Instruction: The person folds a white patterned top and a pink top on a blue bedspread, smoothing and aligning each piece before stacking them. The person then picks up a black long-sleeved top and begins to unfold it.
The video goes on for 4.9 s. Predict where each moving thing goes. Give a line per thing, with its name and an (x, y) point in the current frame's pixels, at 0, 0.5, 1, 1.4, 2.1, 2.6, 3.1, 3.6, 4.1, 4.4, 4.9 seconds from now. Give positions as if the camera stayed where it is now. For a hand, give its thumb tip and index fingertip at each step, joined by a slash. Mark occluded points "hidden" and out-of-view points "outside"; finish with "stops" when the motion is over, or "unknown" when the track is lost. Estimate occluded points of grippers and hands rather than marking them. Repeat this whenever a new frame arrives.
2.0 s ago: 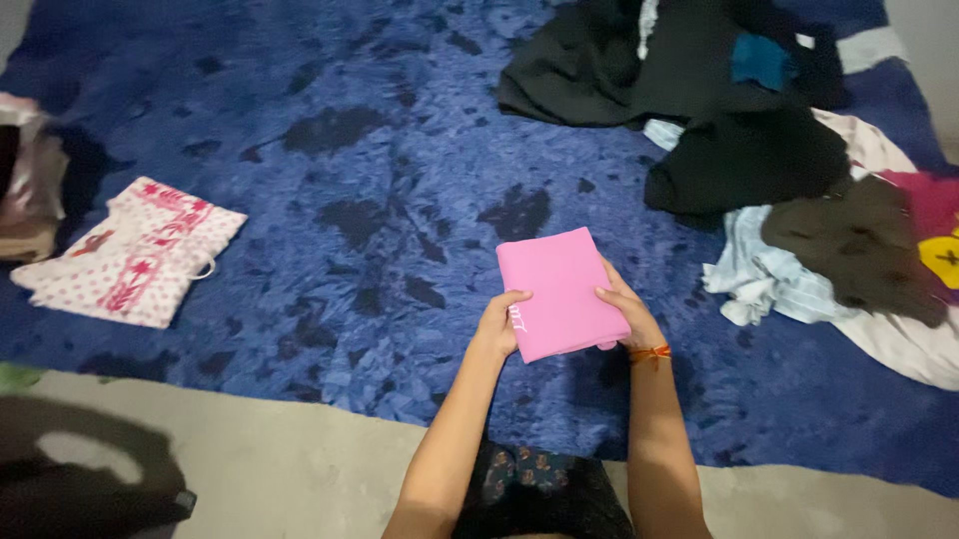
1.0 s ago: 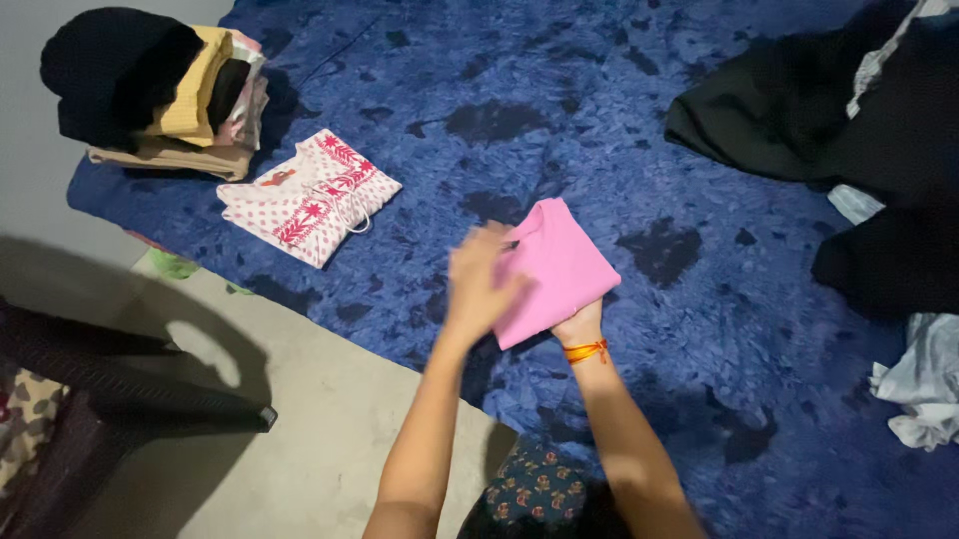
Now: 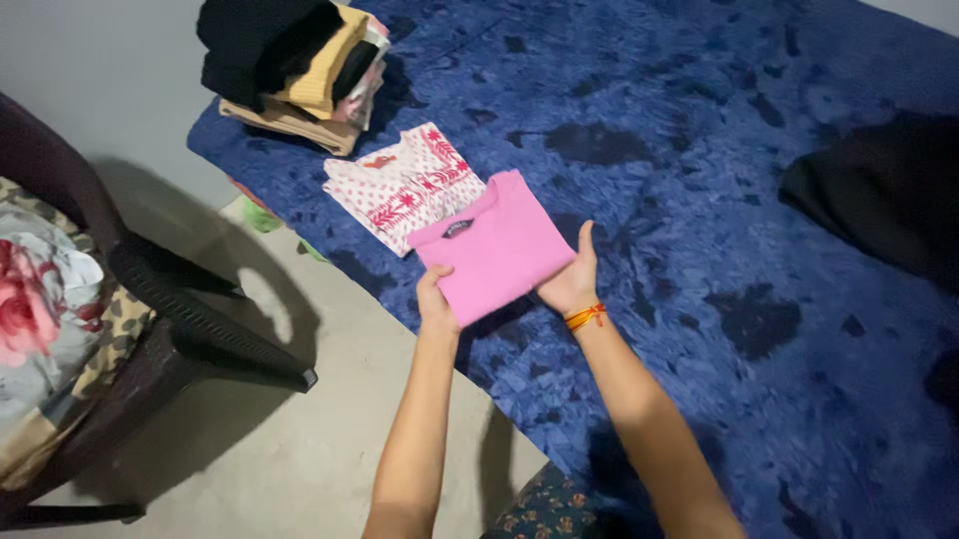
pink top: (491, 250) (407, 177) (395, 173) (522, 162) stops
black long-sleeved top: (945, 383) (945, 383) (945, 383) (945, 383) (945, 383) (945, 383) (945, 383) (945, 383) (945, 383) (945, 383) outside
left hand: (447, 268)/(458, 249) (385, 209)/(388, 195) (373, 196)/(337, 181) (421, 175)/(399, 141) (448, 196)/(433, 175) (548, 226)/(551, 214) (737, 285)/(746, 281) (872, 367)/(891, 370) (957, 383)/outside (943, 371)/outside (869, 344)/(884, 338)
right hand: (592, 221)/(525, 219) (486, 172)/(478, 151) (460, 204)/(451, 183) (477, 223)/(476, 202) (504, 234)/(497, 218) (553, 260)/(550, 241) (748, 303)/(746, 288) outside outside outside outside

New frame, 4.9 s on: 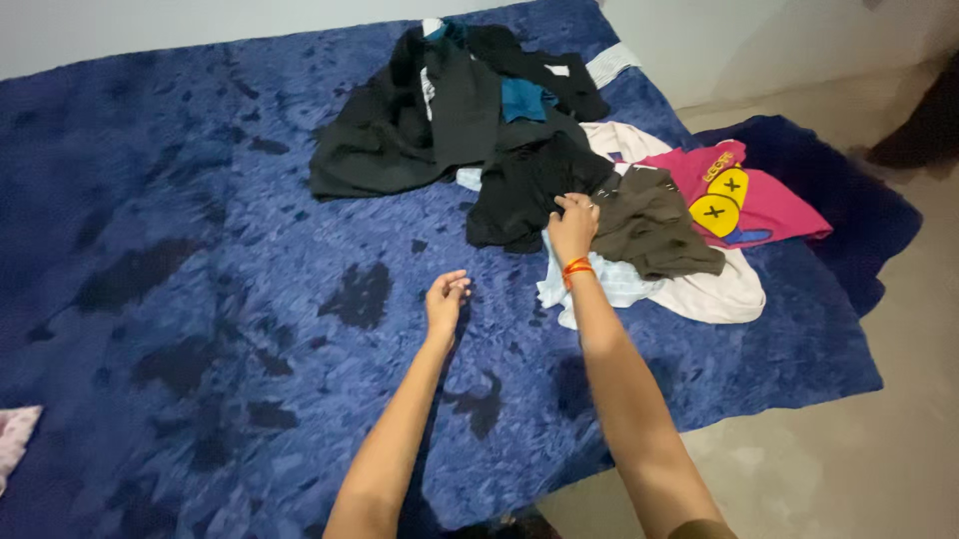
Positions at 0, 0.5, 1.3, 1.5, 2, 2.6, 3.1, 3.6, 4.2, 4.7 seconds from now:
black long-sleeved top: (533, 190) (464, 247) (404, 279) (402, 280) (352, 327) (356, 331) (346, 356) (426, 424) (391, 421) (428, 338)
left hand: (459, 283)/(464, 271) (395, 319)/(374, 296) (284, 390)/(289, 387) (267, 398)/(266, 393) (112, 447)/(109, 442) (272, 413)/(272, 394) (323, 447)/(311, 426) (253, 427)/(260, 406) outside (308, 401)/(293, 377)
right hand: (551, 214)/(555, 198) (393, 321)/(386, 303) (316, 445)/(293, 414) (323, 432)/(315, 384) (339, 430)/(328, 422) (322, 446)/(330, 362) (389, 383)/(381, 386) (551, 395)/(531, 412) (496, 343)/(487, 331) (491, 313)/(511, 291)

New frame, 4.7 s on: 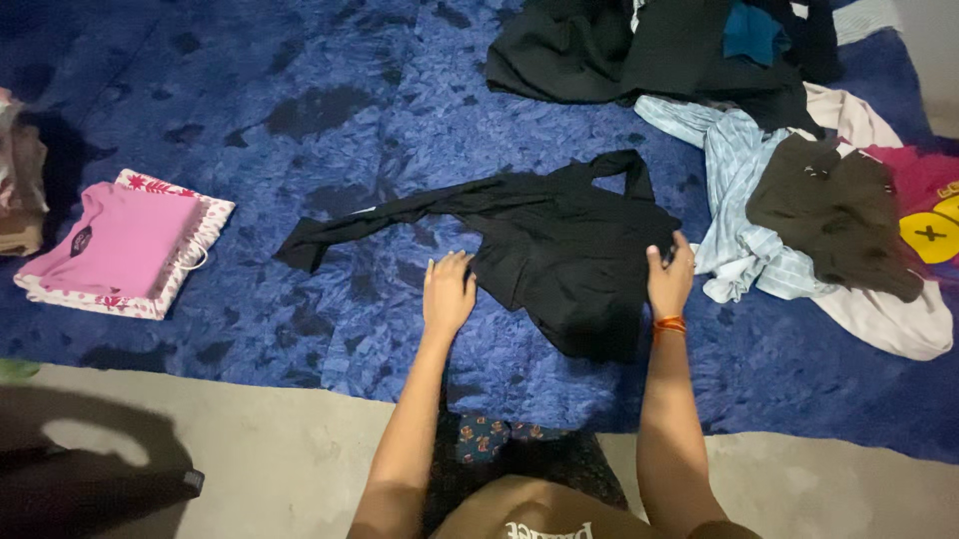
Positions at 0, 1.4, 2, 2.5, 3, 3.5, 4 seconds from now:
black long-sleeved top: (569, 255) (557, 258) (547, 235) (535, 249) (532, 250) (543, 251) (533, 242)
left hand: (470, 271)/(463, 246) (437, 288)/(442, 284) (315, 251)/(293, 240) (390, 252)/(385, 237) (510, 307)/(507, 292) (406, 302)/(396, 286) (308, 237)/(296, 236)
right hand: (650, 247)/(679, 232) (678, 259)/(679, 215) (704, 248)/(720, 203) (662, 266)/(683, 239) (538, 310)/(535, 296) (629, 277)/(627, 267) (640, 274)/(647, 264)

